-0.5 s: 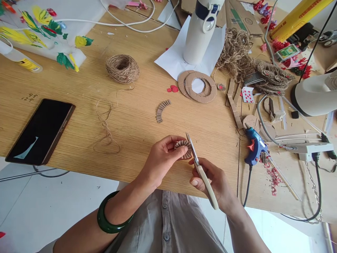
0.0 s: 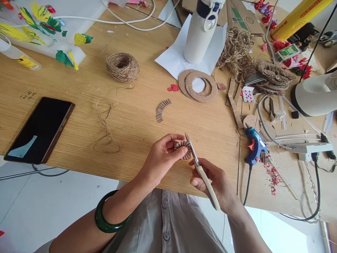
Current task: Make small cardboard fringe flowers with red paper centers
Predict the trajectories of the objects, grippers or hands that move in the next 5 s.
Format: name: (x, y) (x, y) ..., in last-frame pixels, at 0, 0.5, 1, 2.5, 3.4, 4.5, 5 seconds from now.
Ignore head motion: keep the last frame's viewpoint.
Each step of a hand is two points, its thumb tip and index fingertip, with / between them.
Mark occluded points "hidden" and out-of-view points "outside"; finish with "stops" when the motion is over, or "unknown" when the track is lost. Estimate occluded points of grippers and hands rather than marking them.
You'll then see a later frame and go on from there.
left hand: (189, 147)/(186, 140) (190, 150)/(187, 140) (189, 150)/(192, 144) (187, 152)/(190, 131) (180, 141)/(183, 147) (183, 145)/(183, 153) (183, 143)/(181, 154)
right hand: (188, 179)/(189, 168) (190, 183)/(192, 173) (190, 183)/(193, 175) (184, 180)/(190, 174) (185, 179)/(190, 171) (188, 182)/(189, 173) (189, 185)/(191, 176)

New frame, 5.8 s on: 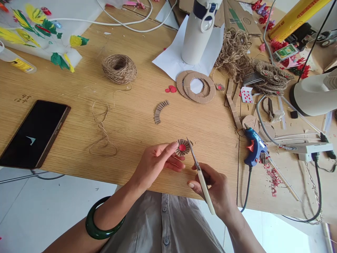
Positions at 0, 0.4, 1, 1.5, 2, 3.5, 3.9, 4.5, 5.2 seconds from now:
cardboard fringe flower with red center: (182, 148) (182, 148) (184, 152) (184, 152) (182, 153) (183, 156) (183, 156) (184, 152) (184, 156)
left hand: (178, 144)/(181, 154) (180, 149)/(180, 156) (183, 153)/(183, 160) (182, 153)/(182, 161) (181, 153)/(180, 160) (183, 153)/(181, 162) (184, 151)/(182, 159) (189, 157)/(189, 167) (188, 160)/(184, 173)
right hand: (186, 183)/(191, 173) (189, 187)/(190, 174) (190, 188)/(190, 175) (189, 187)/(190, 174) (188, 188)/(192, 179) stops

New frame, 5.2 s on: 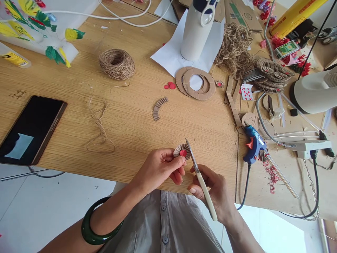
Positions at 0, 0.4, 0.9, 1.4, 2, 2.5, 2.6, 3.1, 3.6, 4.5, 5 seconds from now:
white-handled scissors: (199, 176) (200, 175) (199, 175) (200, 175) (201, 176) (199, 176) (198, 176) (198, 174) (198, 177) (211, 172) (232, 172)
cardboard fringe flower with red center: (183, 153) (181, 150) (182, 151) (182, 150) (183, 153) (182, 153) (181, 153) (180, 151) (181, 153) (173, 147) (170, 146)
left hand: (187, 156)/(182, 170) (185, 153)/(181, 165) (185, 153)/(178, 167) (185, 150)/(179, 164) (186, 153)/(180, 165) (185, 154)/(177, 166) (185, 154)/(177, 167) (185, 151)/(181, 163) (184, 153)/(176, 167) (178, 147)/(172, 158) (173, 146)/(170, 155)
right hand: (186, 186)/(189, 176) (188, 187)/(191, 177) (189, 189)/(188, 175) (187, 186)/(190, 176) (191, 190)/(190, 176) (188, 191)/(189, 175) (187, 191)/(189, 176) (186, 186)/(189, 177) (188, 192)/(188, 178) (205, 178)/(200, 170) (246, 173)/(216, 169)

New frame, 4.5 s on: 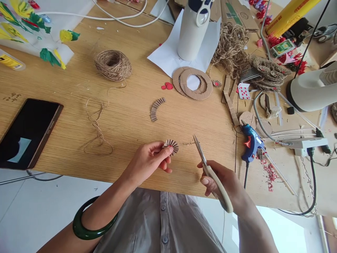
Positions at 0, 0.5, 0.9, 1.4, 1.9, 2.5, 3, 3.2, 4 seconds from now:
white-handled scissors: (210, 171) (230, 172) (188, 184) (203, 176) (219, 166) (210, 154) (209, 162) (209, 173) (200, 182)
cardboard fringe flower with red center: (171, 148) (168, 146) (164, 147) (164, 147) (182, 159) (189, 153) (183, 152) (181, 156) (183, 160)
left hand: (176, 147)/(170, 158) (171, 147)/(168, 155) (168, 147)/(165, 155) (167, 149)/(164, 157) (186, 159)/(181, 168) (183, 150)/(191, 156) (184, 151)/(185, 156) (184, 152)/(183, 158) (187, 158)/(186, 161)
right hand: (203, 178)/(198, 170) (243, 172)/(214, 168) (190, 175)/(183, 186) (208, 162)/(195, 171) (206, 166)/(204, 157) (196, 151)/(199, 146) (198, 165)/(195, 158) (200, 181)/(195, 172) (191, 197)/(186, 179)

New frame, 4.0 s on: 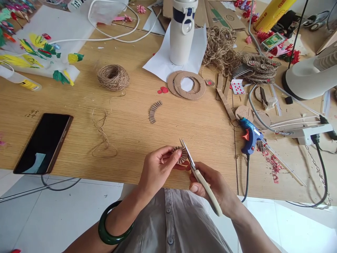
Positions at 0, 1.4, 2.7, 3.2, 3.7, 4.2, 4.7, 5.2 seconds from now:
white-handled scissors: (198, 174) (196, 176) (188, 142) (189, 139) (194, 142) (196, 167) (190, 168) (189, 165)
cardboard fringe flower with red center: (180, 155) (175, 156) (175, 148) (176, 146) (172, 147) (170, 144) (173, 144) (173, 144)
left hand: (184, 152)/(184, 156) (180, 151)/(181, 159) (170, 142)/(177, 136) (165, 138)/(172, 135) (173, 143)/(174, 144) (171, 140)/(171, 144) (173, 140)/(174, 144) (173, 139)/(174, 142)
right hand: (188, 186)/(186, 174) (184, 188)/(189, 179) (180, 147)/(183, 138) (182, 145)/(182, 136) (181, 145)/(183, 141) (182, 177)/(185, 164) (175, 175)/(179, 165) (174, 174)/(178, 164)

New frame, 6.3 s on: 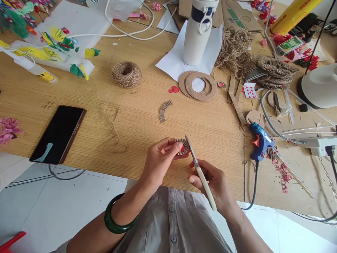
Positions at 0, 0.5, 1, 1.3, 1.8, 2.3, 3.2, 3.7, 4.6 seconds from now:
white-handled scissors: (199, 170) (200, 171) (200, 171) (201, 172) (204, 173) (203, 173) (203, 174) (206, 152) (203, 149)
cardboard fringe flower with red center: (182, 147) (183, 149) (184, 150) (183, 150) (182, 152) (184, 155) (182, 156) (185, 156) (188, 148)
left hand: (184, 142)/(183, 146) (185, 144)/(185, 147) (186, 146)/(185, 149) (185, 146)/(185, 149) (187, 148)/(185, 152) (188, 151)/(188, 154) (189, 152)/(188, 156) (191, 154)/(194, 154) (190, 147)/(190, 148)
right hand: (185, 178)/(190, 171) (187, 180)/(190, 170) (187, 180)/(190, 171) (187, 181)/(191, 172) (190, 182)/(194, 173) (192, 183)/(194, 173) (191, 184)/(196, 176) (192, 156)/(195, 147) (191, 152)/(195, 143)

